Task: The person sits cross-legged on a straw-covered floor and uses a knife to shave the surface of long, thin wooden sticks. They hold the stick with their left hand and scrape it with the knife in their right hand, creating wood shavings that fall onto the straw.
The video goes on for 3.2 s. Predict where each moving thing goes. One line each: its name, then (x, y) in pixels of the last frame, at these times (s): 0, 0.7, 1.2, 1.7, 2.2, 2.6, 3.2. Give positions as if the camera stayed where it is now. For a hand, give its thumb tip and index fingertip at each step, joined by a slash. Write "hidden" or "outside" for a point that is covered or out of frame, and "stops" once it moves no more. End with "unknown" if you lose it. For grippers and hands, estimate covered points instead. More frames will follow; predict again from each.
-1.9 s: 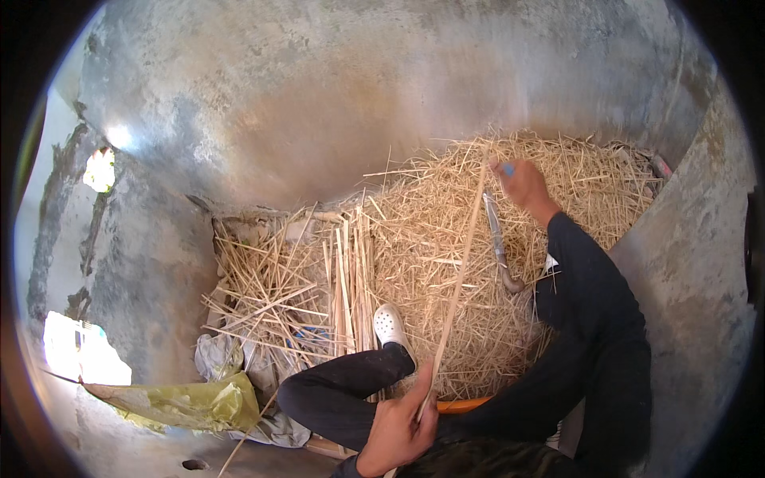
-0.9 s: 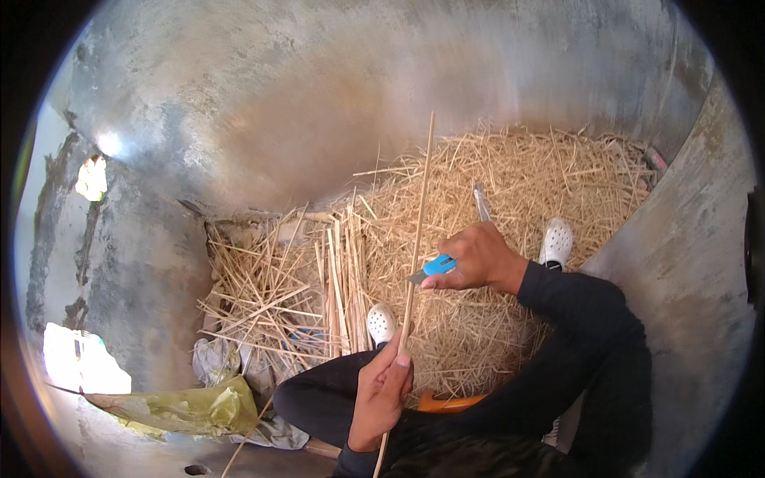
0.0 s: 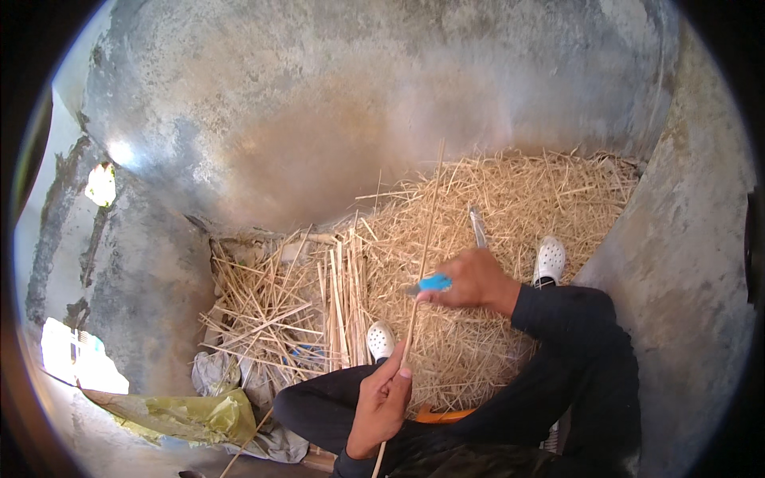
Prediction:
long thin wooden stick: (416, 308) (397, 310) (421, 309) (412, 309) (415, 300) (496, 309) (413, 309)
blue utility knife: (434, 283) (423, 304) (455, 232) (432, 279) (435, 273) (539, 168) (446, 257)
left hand: (411, 370)/(406, 343) (386, 369)/(398, 344) (410, 383)/(408, 356) (404, 385)/(402, 357) (411, 384)/(408, 360) (435, 412)/(440, 397) (390, 360)/(417, 349)
right hand: (427, 279)/(456, 270) (418, 301)/(451, 285) (434, 258)/(462, 256) (419, 284)/(453, 276) (428, 267)/(459, 264) (517, 153)/(532, 180) (425, 287)/(454, 274)

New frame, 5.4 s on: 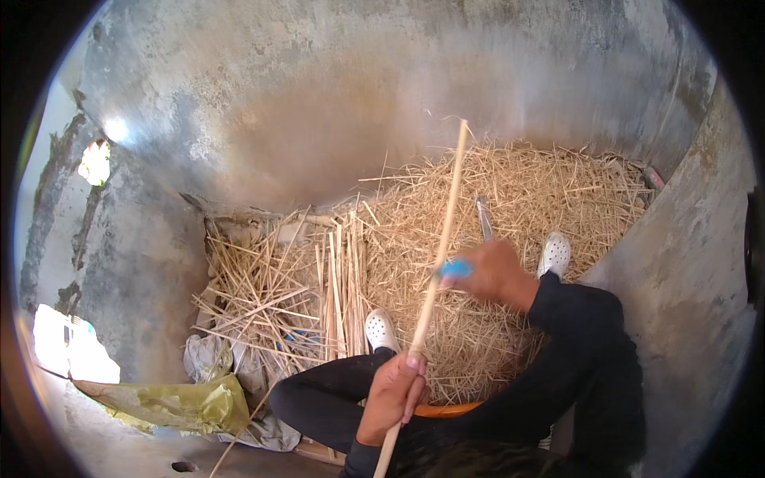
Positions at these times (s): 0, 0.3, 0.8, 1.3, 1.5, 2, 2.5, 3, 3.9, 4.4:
long thin wooden stick: (430, 296) (428, 285) (425, 301) (441, 306) (477, 302) (422, 277) (418, 289) (427, 290) (419, 295) (427, 303)
blue utility knife: (454, 269) (455, 280) (451, 280) (488, 198) (543, 165) (438, 309) (443, 288) (453, 280) (446, 288) (449, 294)
left hand: (414, 355)/(426, 373) (406, 354)/(419, 374) (399, 379)/(411, 397) (410, 393)/(424, 409) (428, 406)/(436, 417) (397, 357)/(420, 361) (393, 371)/(417, 375) (398, 374)/(421, 382) (402, 373)/(420, 376) (411, 373)/(428, 373)
right hand: (443, 285)/(477, 270) (438, 296)/(475, 267) (436, 314)/(472, 283) (473, 208)/(508, 211) (521, 155)/(544, 185) (430, 320)/(465, 298) (429, 316)/(468, 290) (438, 306)/(474, 277) (433, 317)/(469, 284) (436, 311)/(456, 289)

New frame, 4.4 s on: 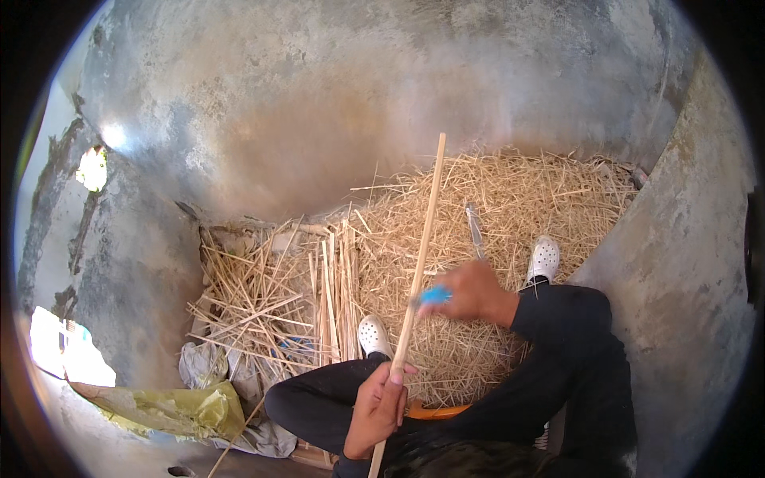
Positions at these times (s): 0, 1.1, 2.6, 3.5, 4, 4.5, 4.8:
long thin wooden stick: (412, 304) (411, 311) (406, 294) (422, 307) (418, 309) (427, 313) (440, 310)
blue utility knife: (434, 295) (437, 270) (420, 300) (451, 218) (448, 224) (456, 213) (485, 184)
left hand: (399, 371)/(416, 372) (393, 385)/(409, 391) (395, 359)/(403, 340) (408, 380)/(407, 354) (403, 389)/(402, 365) (410, 406)/(411, 383) (414, 410)/(420, 386)
right hand: (422, 311)/(441, 291) (423, 291)/(456, 276) (413, 305)/(448, 284) (434, 233)/(464, 238) (435, 235)/(464, 239) (440, 219)/(469, 229) (474, 179)/(501, 203)

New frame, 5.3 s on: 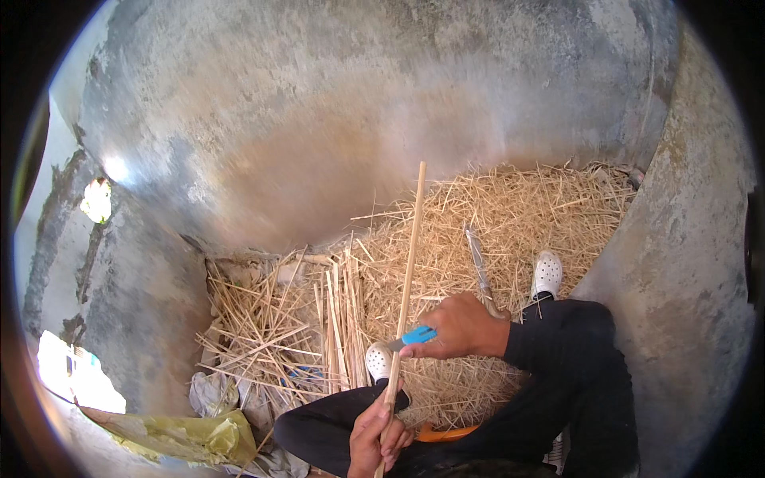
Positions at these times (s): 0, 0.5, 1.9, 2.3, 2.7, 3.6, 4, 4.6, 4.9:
long thin wooden stick: (403, 318) (418, 326) (404, 333) (426, 318) (435, 335) (417, 326) (408, 336) (411, 337) (418, 338)
blue utility knife: (417, 336) (448, 261) (502, 193) (459, 242) (466, 231) (438, 309) (427, 312) (432, 301) (442, 270)
left hand: (385, 408)/(399, 384) (402, 410)/(416, 383) (385, 410)/(395, 384) (403, 419)/(410, 391) (413, 441)/(421, 410) (408, 418)/(406, 389) (410, 417)/(398, 387) (422, 419)/(402, 386) (423, 429)/(407, 397)
right hand: (409, 352)/(442, 330) (428, 271)/(450, 269) (484, 187)/(507, 217) (442, 252)/(466, 258) (452, 242)/(474, 246) (423, 330)/(454, 309) (417, 322)/(443, 303) (419, 319)/(455, 300) (426, 284)/(458, 275)

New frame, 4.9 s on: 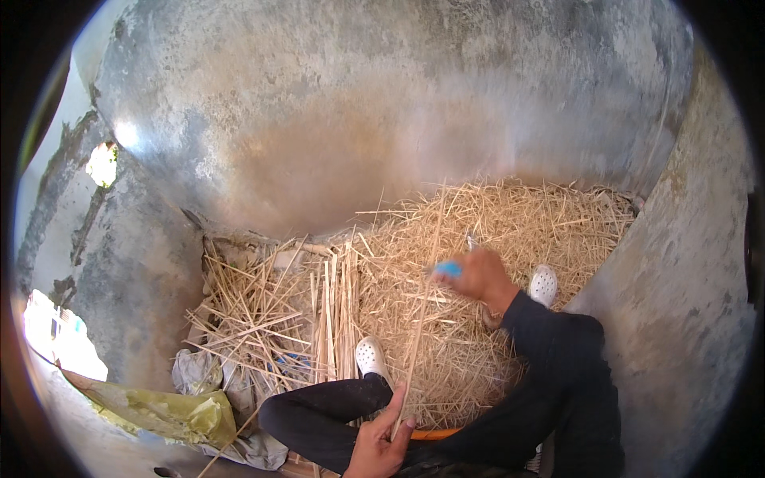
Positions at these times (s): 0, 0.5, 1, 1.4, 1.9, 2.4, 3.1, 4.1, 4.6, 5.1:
long thin wooden stick: (418, 331) (432, 344) (395, 327) (421, 334) (424, 343) (435, 319) (439, 300) (412, 331) (420, 339) (393, 329)
blue utility knife: (447, 269) (468, 245) (474, 246) (453, 267) (461, 241) (491, 213) (430, 331) (429, 308) (448, 257) (434, 299)
left hand: (416, 421)/(402, 389) (420, 440)/(417, 414) (388, 400)/(386, 374) (415, 412)/(403, 380) (417, 421)/(407, 389) (409, 423)/(405, 389) (417, 416)/(409, 380) (407, 416)/(397, 380) (408, 433)/(401, 397) (378, 397)/(389, 367)
right hand: (431, 280)/(461, 276) (452, 252)/(473, 257) (454, 243)/(476, 263) (436, 280)/(463, 279) (443, 248)/(472, 251) (491, 208)/(509, 244) (421, 336)/(456, 325) (417, 319)/(451, 305) (435, 262)/(455, 266) (420, 313)/(450, 306)

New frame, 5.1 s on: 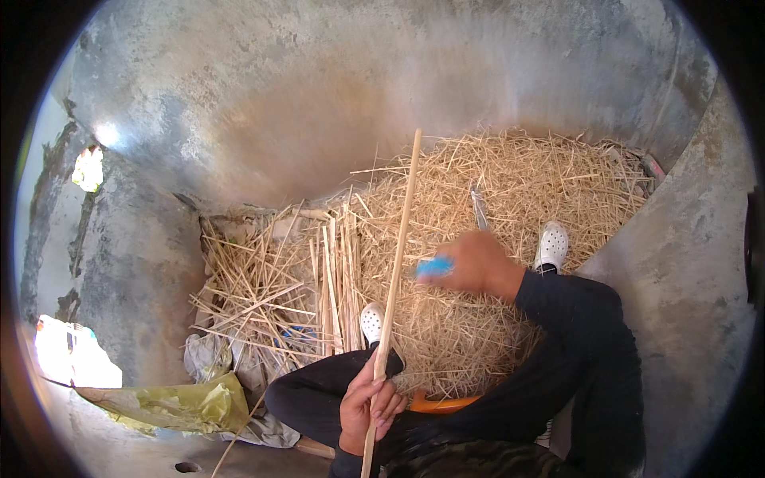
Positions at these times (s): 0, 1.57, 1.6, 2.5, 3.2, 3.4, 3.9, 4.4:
long thin wooden stick: (391, 304) (416, 319) (423, 320) (403, 312) (415, 306) (413, 305) (411, 318) (422, 318)
blue utility knife: (435, 266) (444, 242) (460, 197) (486, 201) (446, 259) (438, 287) (443, 237) (454, 237)
left hand: (378, 382)/(389, 346) (414, 412)/(400, 375) (415, 417)/(401, 379) (389, 402)/(395, 372) (395, 398)/(411, 368) (399, 404)/(407, 370) (400, 412)/(404, 381) (405, 413)/(409, 384)
right hand: (420, 285)/(454, 272) (426, 259)/(456, 250) (429, 241)/(459, 237) (460, 199)/(483, 215) (427, 283)/(464, 264) (421, 312)/(457, 282) (422, 260)/(458, 252) (438, 246)/(461, 244)

